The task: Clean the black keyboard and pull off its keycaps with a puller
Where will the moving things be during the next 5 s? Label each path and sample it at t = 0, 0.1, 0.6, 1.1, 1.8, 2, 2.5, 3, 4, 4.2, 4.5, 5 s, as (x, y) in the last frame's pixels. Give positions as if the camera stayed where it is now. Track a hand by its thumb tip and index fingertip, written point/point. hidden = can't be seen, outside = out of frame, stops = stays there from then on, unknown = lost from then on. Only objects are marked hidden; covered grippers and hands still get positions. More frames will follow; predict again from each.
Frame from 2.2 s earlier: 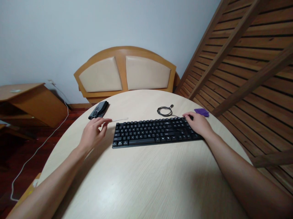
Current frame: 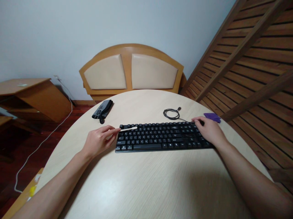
white toothbrush: (122, 130) (122, 132) (114, 131) (120, 129) (117, 130) (115, 129) (116, 129) (116, 128) (113, 126) (113, 128) (110, 128) (114, 128)
left hand: (116, 134)/(121, 131) (115, 135)/(121, 132) (108, 133)/(112, 132) (117, 128)/(116, 130) (115, 128)/(113, 131) (113, 128)/(112, 131) (113, 127)/(112, 130) (113, 126)/(111, 129) (111, 125)/(108, 129) (111, 126)/(107, 130) (108, 125)/(104, 130) (111, 128)/(109, 130)

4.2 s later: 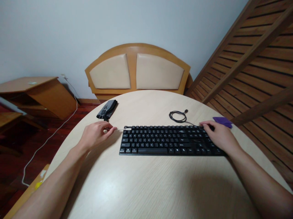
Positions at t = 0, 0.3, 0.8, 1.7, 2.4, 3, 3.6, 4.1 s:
white toothbrush: (118, 129) (114, 129) (118, 129) (129, 130) (131, 132) (127, 134) (130, 134) (124, 135)
left hand: (115, 127)/(111, 130) (113, 126)/(108, 130) (116, 129)/(113, 131) (121, 133)/(127, 131) (122, 136)/(130, 134) (118, 134)/(125, 134) (121, 136)/(128, 135) (119, 136)/(120, 137)

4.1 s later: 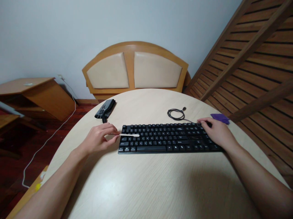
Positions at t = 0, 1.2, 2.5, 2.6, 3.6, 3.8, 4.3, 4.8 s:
black wired keyboard: (168, 138) (168, 138) (168, 138) (167, 138) (150, 144) stops
white toothbrush: (122, 134) (136, 138) (139, 143) (138, 141) (138, 138) (139, 143) (143, 144) (143, 145)
left hand: (117, 135)/(118, 136) (129, 141)/(135, 139) (131, 143)/(138, 142) (130, 141)/(137, 140) (130, 140)/(136, 138) (131, 144)/(137, 144) (135, 148)/(142, 145) (134, 147)/(141, 144)
right hand: (201, 121)/(198, 122) (202, 122)/(197, 122) (201, 122)/(197, 122) (199, 122)/(196, 122) (179, 131)/(178, 129) stops

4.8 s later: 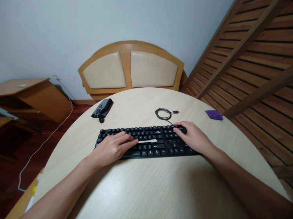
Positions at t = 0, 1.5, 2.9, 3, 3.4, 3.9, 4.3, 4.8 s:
black wired keyboard: (147, 142) (141, 144) (138, 144) stops
white toothbrush: (140, 142) (148, 149) (184, 129) (184, 122) (170, 129) (169, 132) (170, 131) (170, 133)
left hand: (131, 145)/(138, 141) (138, 152)/(146, 150) (149, 158)/(150, 138) (148, 157)/(147, 137) stops
right hand: (175, 128)/(174, 126) (172, 132)/(169, 127) (182, 121)/(180, 119) (183, 121)/(180, 115) (174, 134)/(164, 132) (176, 136)/(165, 132) (178, 135)/(169, 130) (178, 138)/(170, 134)

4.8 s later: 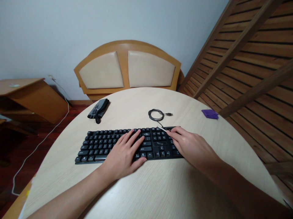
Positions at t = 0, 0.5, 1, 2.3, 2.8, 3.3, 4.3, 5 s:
white toothbrush: (168, 133) (168, 132) (168, 134) (165, 137) (166, 135) (164, 134) (166, 149) (165, 132)
right hand: (175, 137)/(167, 133) (177, 139)/(167, 133) (176, 141)/(167, 135) (172, 142)/(164, 137) (171, 138)/(163, 133) (171, 140)/(163, 133) (179, 156)/(171, 154) (175, 133)/(167, 134)

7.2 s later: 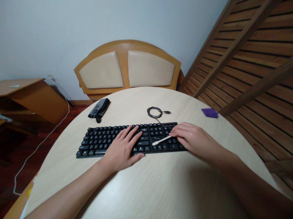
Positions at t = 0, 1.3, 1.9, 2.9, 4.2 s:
white toothbrush: (168, 137) (171, 141) (173, 143) (176, 127) (179, 126)
right hand: (176, 134)/(172, 138) (181, 140)/(178, 146) (185, 141)/(180, 146) (187, 128)/(181, 130) (181, 127)/(178, 127)

